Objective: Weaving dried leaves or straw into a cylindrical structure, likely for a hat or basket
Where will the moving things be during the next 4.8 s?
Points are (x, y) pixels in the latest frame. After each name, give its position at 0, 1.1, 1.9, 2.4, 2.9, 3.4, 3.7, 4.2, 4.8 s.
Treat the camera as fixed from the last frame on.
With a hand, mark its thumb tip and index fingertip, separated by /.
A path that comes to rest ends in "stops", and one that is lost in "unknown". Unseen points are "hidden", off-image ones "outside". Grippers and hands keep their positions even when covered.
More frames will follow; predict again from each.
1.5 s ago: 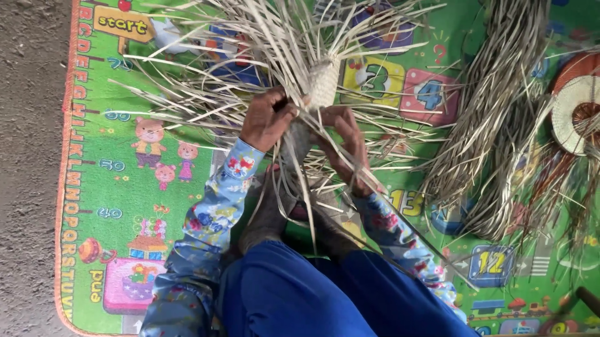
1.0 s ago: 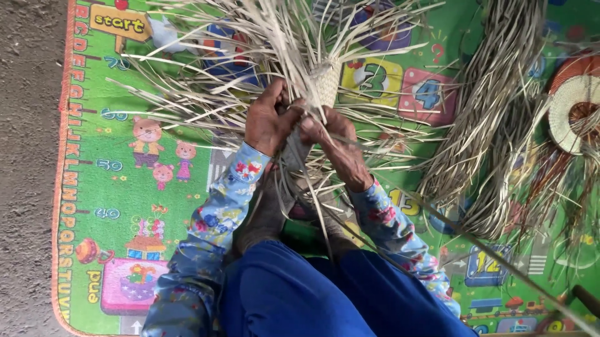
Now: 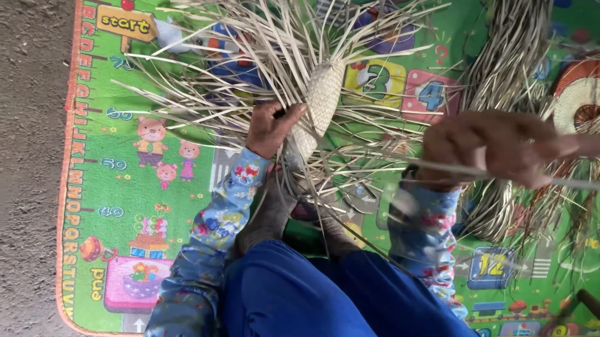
left hand: (306, 103)/(287, 129) (306, 93)/(294, 67) (297, 172)/(291, 154) (290, 108)/(288, 113) (294, 113)/(291, 115) (296, 112)/(298, 114) (288, 108)/(300, 105) (299, 120)/(302, 118) (301, 113)/(302, 124)
right hand: (492, 124)/(485, 116) (306, 105)/(310, 103) (311, 94)/(309, 90) (331, 115)/(324, 91) (348, 117)/(345, 84) (303, 112)/(301, 97) (297, 109)/(301, 103) (302, 110)/(304, 103) (305, 110)/(298, 103)

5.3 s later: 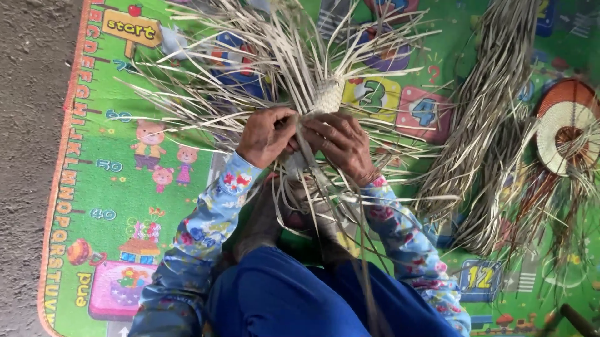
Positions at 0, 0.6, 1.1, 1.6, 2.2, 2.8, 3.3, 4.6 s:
partly woven pale straw basket: (309, 124) (311, 124) (314, 124) (313, 121) (311, 126) (312, 117) (309, 116) (306, 110)
left hand: (295, 120)/(299, 117) (296, 121)/(300, 116) (296, 123)/(302, 119) (296, 117)/(297, 120) (308, 117)/(307, 107) (291, 113)/(294, 106) (233, 54)/(246, 82) (297, 105)/(287, 118)
right hand: (312, 143)/(303, 134) (318, 145)/(307, 125) (314, 122)/(312, 108) (317, 139)/(309, 136) (308, 114)/(308, 108) (303, 157)/(305, 132) (313, 142)/(297, 156) (314, 122)/(293, 105)

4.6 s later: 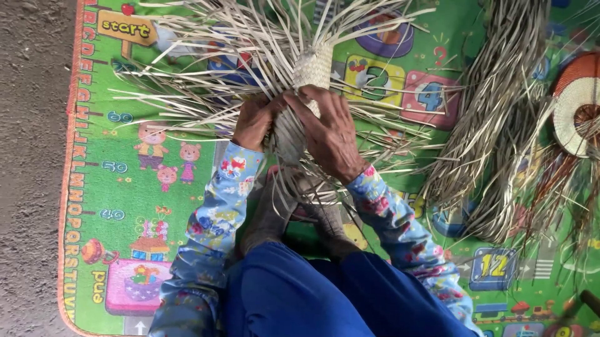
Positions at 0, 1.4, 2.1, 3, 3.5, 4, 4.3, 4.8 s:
partly woven pale straw basket: (302, 101) (305, 92) (304, 100) (305, 108) (305, 111) (305, 111) (308, 116) (312, 115)
left hand: (293, 96)/(284, 111) (287, 157)/(276, 115) (283, 101)/(272, 110) (278, 115)/(275, 119) (279, 115)/(279, 121) (281, 116)/(281, 119) (285, 113)/(286, 117) (294, 109)/(299, 110)
right hand: (309, 114)/(286, 98) (325, 102)/(330, 111) (312, 126)/(322, 132) (306, 150)/(321, 149) (316, 140)/(316, 124) (315, 118)/(315, 104) (298, 118)/(299, 115) (296, 109)/(296, 107)

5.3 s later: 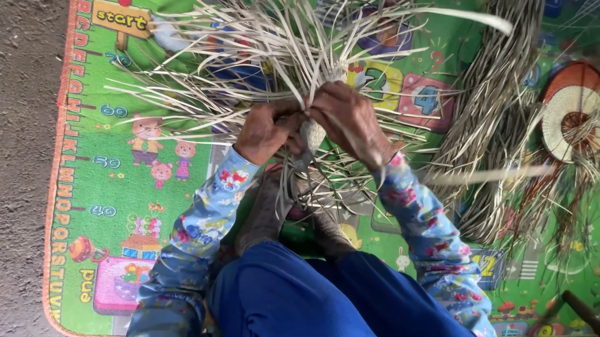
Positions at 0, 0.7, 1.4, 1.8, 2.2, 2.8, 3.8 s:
left hand: (303, 118)/(311, 122) (302, 119)/(304, 121) (299, 115)/(300, 122) (308, 117)/(306, 117) (300, 110)/(296, 121) (306, 115)/(312, 112) (304, 109)/(304, 109)
right hand: (305, 111)/(311, 112) (305, 118)/(309, 113) (311, 136)/(306, 125) (314, 115)/(308, 103) (312, 126)/(308, 119) (314, 113)/(314, 105) (318, 130)/(317, 126)

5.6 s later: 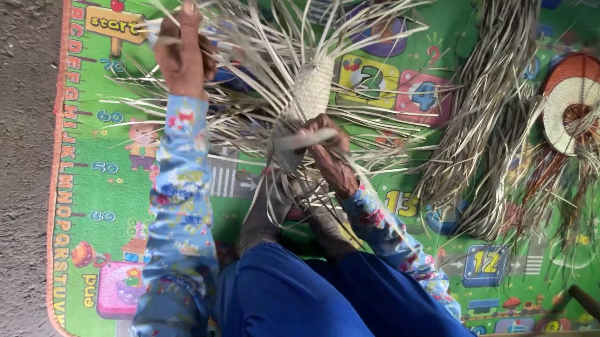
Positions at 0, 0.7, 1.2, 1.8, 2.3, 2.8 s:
partly woven pale straw basket: (303, 107) (308, 115) (293, 140) (294, 146) (290, 130) (297, 90)
left hand: (203, 16)/(212, 38) (286, 106)/(276, 125) (264, 139)/(263, 142) (260, 138)/(263, 158) (270, 109)/(266, 126) (275, 70)/(267, 102)
right hand: (299, 132)/(305, 139) (301, 139)/(301, 146) (280, 157)/(280, 164) (280, 166)/(279, 170) (316, 153)/(316, 151) (326, 129)/(348, 99)

